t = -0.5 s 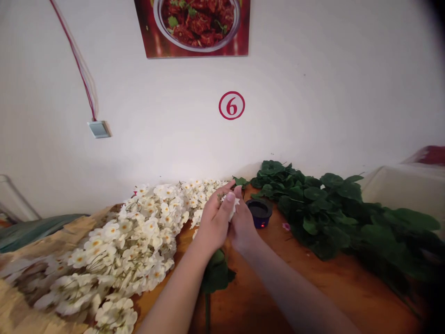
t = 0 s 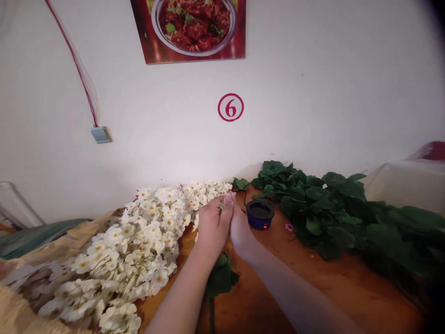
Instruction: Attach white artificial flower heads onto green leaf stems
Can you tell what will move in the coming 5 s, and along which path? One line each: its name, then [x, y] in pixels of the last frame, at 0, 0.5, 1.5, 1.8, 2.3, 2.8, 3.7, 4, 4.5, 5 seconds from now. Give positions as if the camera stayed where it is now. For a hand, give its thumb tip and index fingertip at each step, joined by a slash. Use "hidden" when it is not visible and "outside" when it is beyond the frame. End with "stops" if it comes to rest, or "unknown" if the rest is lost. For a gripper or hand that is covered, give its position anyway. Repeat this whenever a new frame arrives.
green leaf stem with white flowers: [219, 275] [219, 275] [218, 271] [219, 269] [228, 257] stops
white flower sprig: [222, 206] [222, 208] [301, 180] [287, 186] [266, 193] [261, 200] [256, 202] [257, 196] [255, 202] [260, 191]
left hand: [232, 199]/[239, 204] [232, 198]/[245, 196] [205, 242]/[205, 251] [216, 260]/[212, 270] [217, 245]/[218, 248] [221, 245]/[221, 242] stops
right hand: [231, 193]/[218, 198] [237, 196]/[221, 210] [314, 164]/[319, 192] [291, 170]/[309, 194] [266, 182]/[278, 200] [258, 194]/[267, 203] [255, 197]/[262, 203] [257, 192]/[263, 200] [254, 197]/[261, 204] [258, 185]/[267, 196]

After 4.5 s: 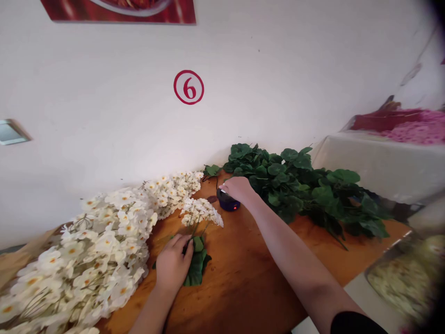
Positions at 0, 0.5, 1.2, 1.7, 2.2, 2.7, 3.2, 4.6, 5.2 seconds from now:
green leaf stem with white flowers: [197, 254] [196, 254] [194, 257] [194, 263] [197, 264] stops
white flower sprig: [222, 189] [224, 179] [223, 178] [206, 222] [209, 226] stops
left hand: [191, 242]/[193, 239] [190, 242]/[192, 237] [187, 246]/[189, 243] [191, 249]/[193, 247] [193, 251]/[196, 250] stops
right hand: [221, 185]/[229, 190] [222, 173]/[232, 182] [219, 176]/[231, 184] [205, 209]/[218, 221] [205, 216]/[215, 228] [207, 215]/[217, 227] [208, 215]/[219, 227] [208, 217]/[220, 227] [207, 219]/[219, 228]

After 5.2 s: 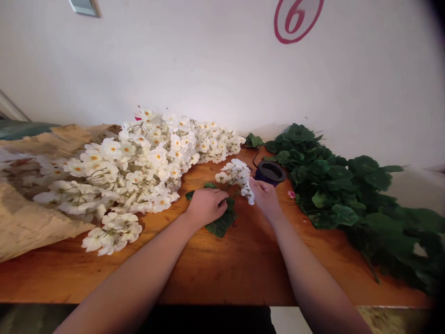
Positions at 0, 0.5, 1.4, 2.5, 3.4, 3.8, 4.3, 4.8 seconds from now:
green leaf stem with white flowers: [224, 213] [222, 214] [219, 214] [215, 216] stops
white flower sprig: [248, 189] [249, 189] [250, 201] [242, 206] [241, 207] [240, 207] [238, 208] [235, 208]
left hand: [224, 201]/[226, 202] [224, 200]/[226, 201] [227, 201]/[223, 204] [220, 204]/[224, 209] stops
right hand: [250, 179]/[257, 193] [249, 177]/[253, 185] [242, 203]/[245, 205] [244, 210]/[240, 207] [241, 209]/[239, 207] [240, 209]/[237, 207] [238, 210]/[235, 208] [232, 209]/[232, 207]

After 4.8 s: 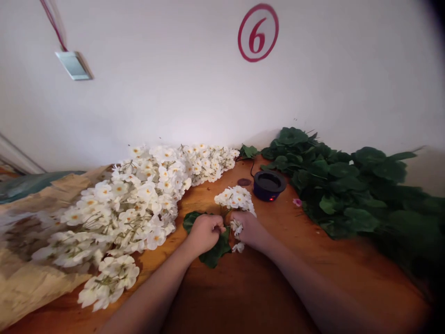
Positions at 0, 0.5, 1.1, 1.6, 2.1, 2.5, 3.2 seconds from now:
green leaf stem with white flowers: [220, 243] [216, 231] [193, 208] [199, 199] [234, 163] hidden outside
white flower sprig: [237, 231] [237, 222] hidden hidden hidden hidden hidden
left hand: [217, 230]/[223, 235] [225, 225]/[220, 229] [187, 201]/[185, 199] unknown
right hand: [234, 233]/[233, 231] [241, 223]/[234, 219] [218, 232]/[216, 230] [199, 249]/[200, 260] [246, 236]/[236, 232] [417, 312]/[337, 229] outside

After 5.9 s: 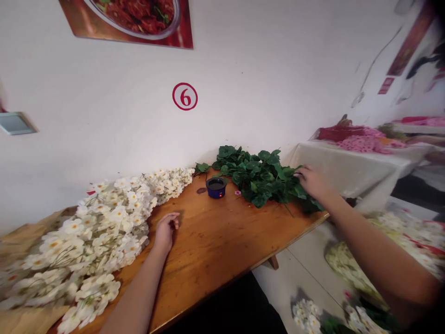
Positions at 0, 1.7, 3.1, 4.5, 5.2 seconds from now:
green leaf stem: [300, 186] [172, 224] [161, 210] stops
white flower sprig: hidden hidden [143, 166] [179, 170] [178, 171]
white flower cluster: hidden hidden [151, 193] [172, 225] [172, 225]
left hand: [175, 216]/[178, 215] [164, 211]/[166, 209] [130, 164]/[128, 169] [122, 168]/[120, 168] [168, 169]/[171, 183]
right hand: [297, 175]/[294, 174] [176, 201]/[169, 200] [163, 185]/[164, 170] [179, 172]/[177, 172] [173, 172]/[169, 174]

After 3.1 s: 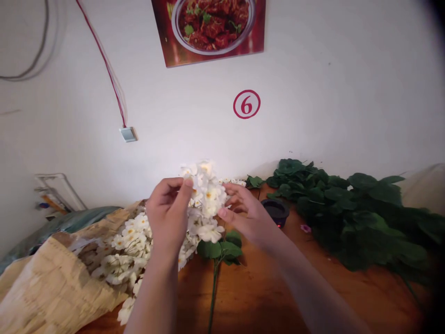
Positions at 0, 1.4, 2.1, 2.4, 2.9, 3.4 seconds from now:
white flower sprig: [202, 184] [240, 195] [240, 196] [239, 198] [226, 199] [223, 203]
white flower cluster: [207, 223] [230, 285] stops
left hand: [190, 182]/[188, 186] [183, 182]/[181, 181] [228, 193]/[228, 210] [230, 197]/[227, 200] [219, 195]/[212, 214] [212, 188]/[205, 210]
right hand: [220, 211]/[222, 189] [240, 198]/[238, 197] [233, 196]/[228, 198] [230, 199]/[228, 201] [232, 209]/[242, 188] [234, 201]/[233, 205]

